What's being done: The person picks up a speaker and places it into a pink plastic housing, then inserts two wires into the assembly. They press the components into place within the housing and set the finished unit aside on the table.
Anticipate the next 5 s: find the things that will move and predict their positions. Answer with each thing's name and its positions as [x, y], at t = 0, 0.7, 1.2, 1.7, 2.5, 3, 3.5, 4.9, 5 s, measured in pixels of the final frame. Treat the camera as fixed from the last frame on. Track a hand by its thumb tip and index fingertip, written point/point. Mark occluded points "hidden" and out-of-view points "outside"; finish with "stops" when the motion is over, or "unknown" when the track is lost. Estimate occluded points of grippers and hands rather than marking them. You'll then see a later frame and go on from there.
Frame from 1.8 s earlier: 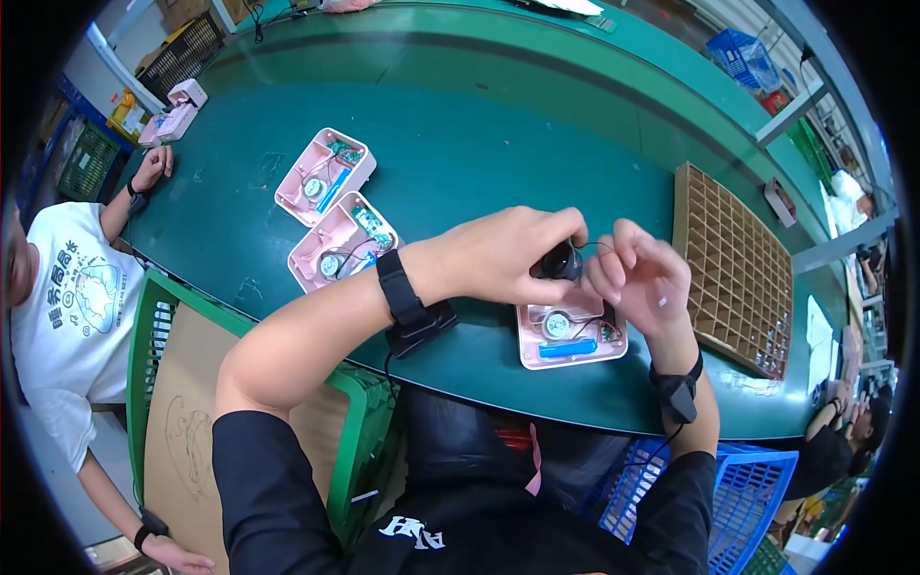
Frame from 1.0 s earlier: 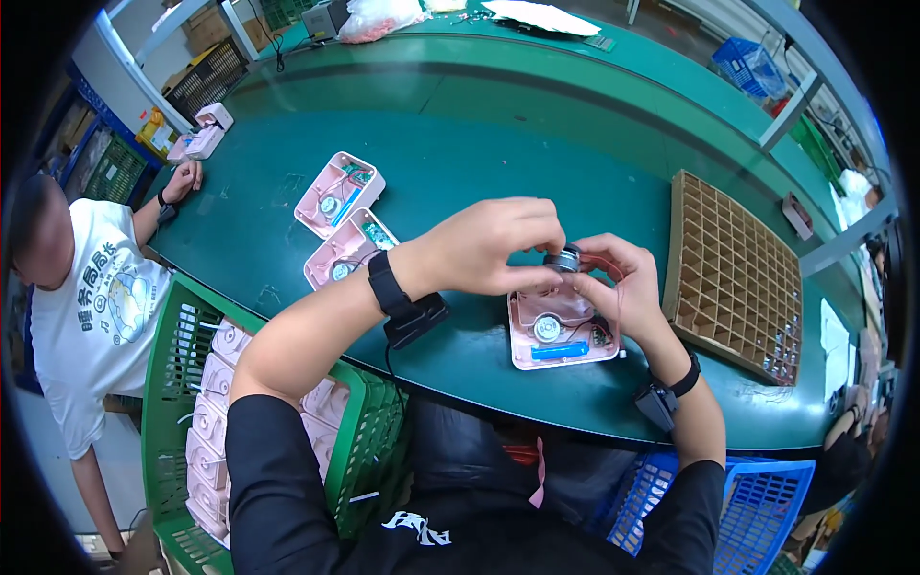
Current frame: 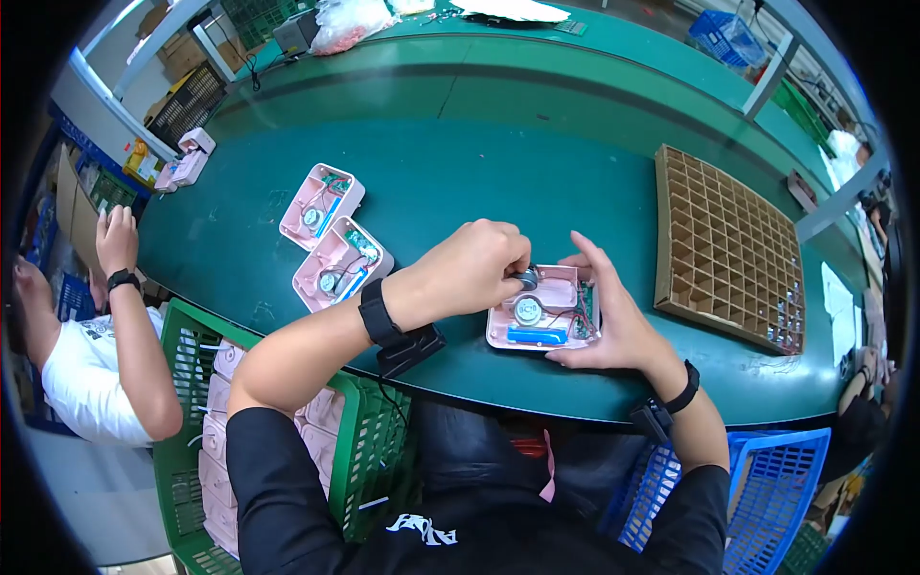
pink plastic housing with electronics: [543, 308] [544, 307] [538, 312] [534, 314] [519, 345] [533, 331] [525, 296] [512, 303] [513, 300]
left hand: [517, 285]/[516, 271] [517, 285]/[517, 275] [531, 268]/[538, 265] [534, 280]/[540, 273] [538, 347]/[543, 321] [515, 381]/[541, 353] [513, 348]/[517, 322] [495, 332]/[521, 325] [496, 331]/[521, 325]
right hand: [556, 356]/[575, 233] [552, 353]/[574, 236] [552, 355]/[567, 246] [548, 363]/[557, 256] [578, 306]/[574, 279] [589, 285]/[588, 269] [573, 304]/[568, 290] [565, 319]/[548, 318] [563, 315]/[544, 319]

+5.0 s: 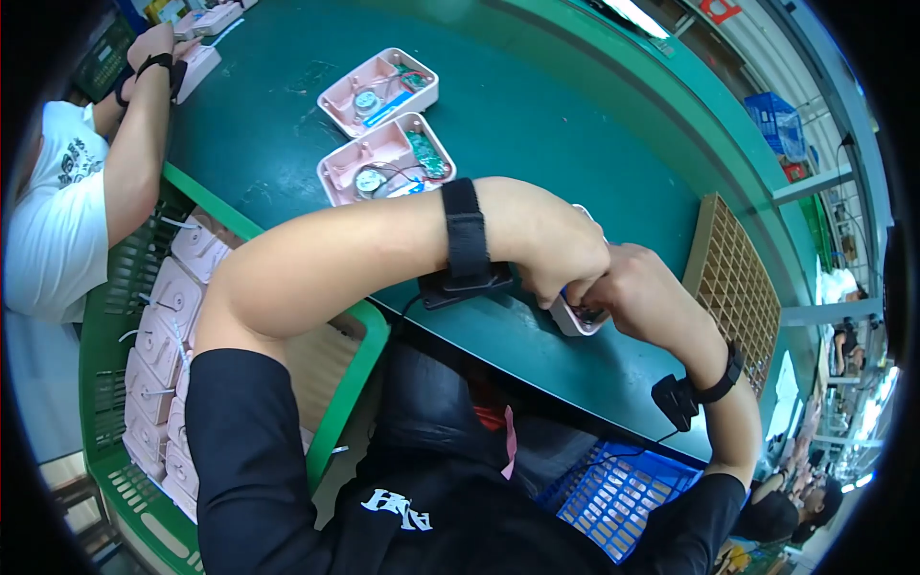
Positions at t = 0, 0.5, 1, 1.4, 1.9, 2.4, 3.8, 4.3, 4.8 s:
pink plastic housing with electronics: [578, 277] [599, 293] [592, 304] [584, 300] [576, 297] [590, 225] [778, 207] stops
pink plastic housing with electronics: [385, 167] [385, 167] [385, 167] [385, 167] [385, 167] [385, 167] [504, 191] [565, 297] [573, 312]
left hand: [539, 300]/[561, 301] [545, 299]/[556, 305] [546, 303]/[554, 306] [556, 307]/[563, 308] [553, 303]/[562, 301] [474, 148]/[479, 138] [504, 166]/[470, 144] [562, 254]/[535, 234] [572, 271]/[539, 262]
right hand: [601, 306]/[584, 304] [590, 296]/[586, 297] [603, 300]/[594, 295] [600, 304]/[590, 296] [603, 295]/[583, 289] [603, 270]/[595, 249] [631, 186]/[636, 171] [737, 375]/[740, 368] [773, 359]/[775, 356]

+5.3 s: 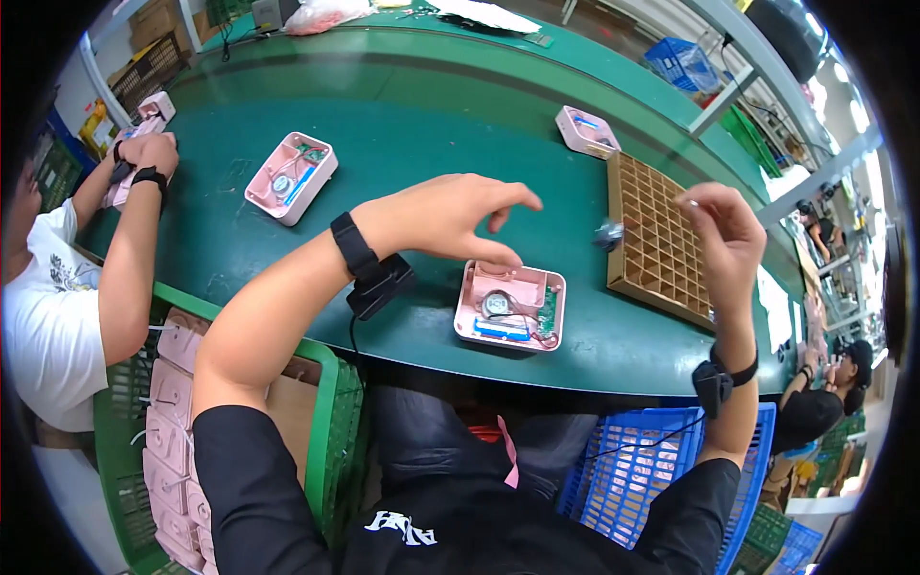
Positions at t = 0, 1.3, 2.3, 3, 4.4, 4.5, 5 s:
round black and silver speaker with wires: [609, 234] [539, 229] [499, 284] [491, 282] stops
left hand: [518, 258]/[512, 230] [515, 250]/[510, 224] [486, 285]/[493, 267] [480, 289]/[476, 271] [496, 280]/[501, 274] [497, 284]/[501, 278] [489, 313]/[506, 267]
right hand: [694, 201]/[693, 194] [524, 255]/[531, 203] [511, 294]/[501, 255] [563, 233]/[503, 245] [524, 268]/[513, 264] [523, 272]/[513, 267] [550, 227]/[538, 210]

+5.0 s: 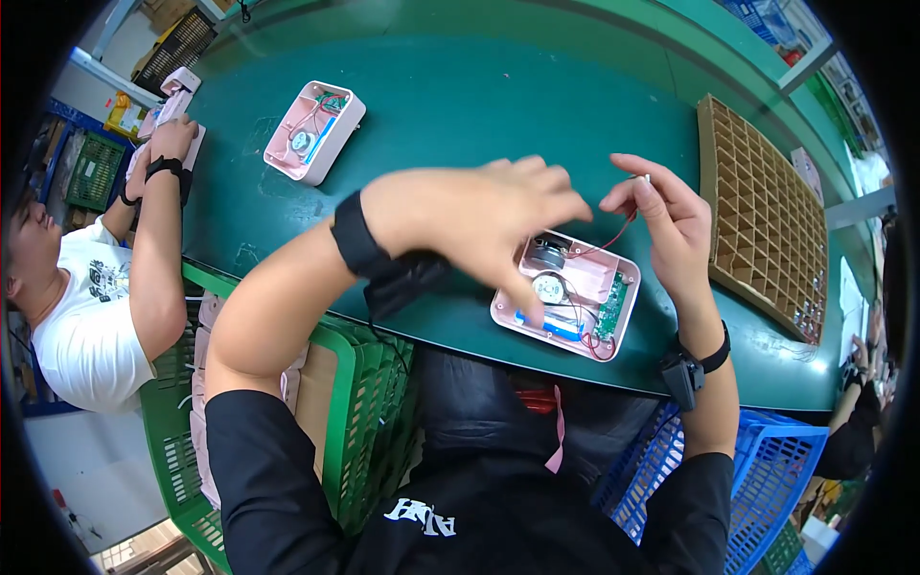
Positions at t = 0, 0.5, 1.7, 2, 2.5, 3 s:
pink plastic housing with electronics: [566, 295] [558, 257] [552, 258] [548, 260] [544, 268] [542, 243]
round black and silver speaker with wires: [546, 253] [583, 224] hidden hidden hidden hidden
left hand: [543, 291]/[569, 230] [520, 202]/[585, 183] [497, 265]/[538, 254] [489, 269]/[538, 272] [491, 280]/[540, 283] [502, 250]/[536, 251]
right hand: [625, 187]/[612, 161] [598, 258]/[598, 229] [575, 284]/[570, 273] [573, 288]/[569, 279] [576, 288]/[569, 283] [574, 269]/[568, 264]

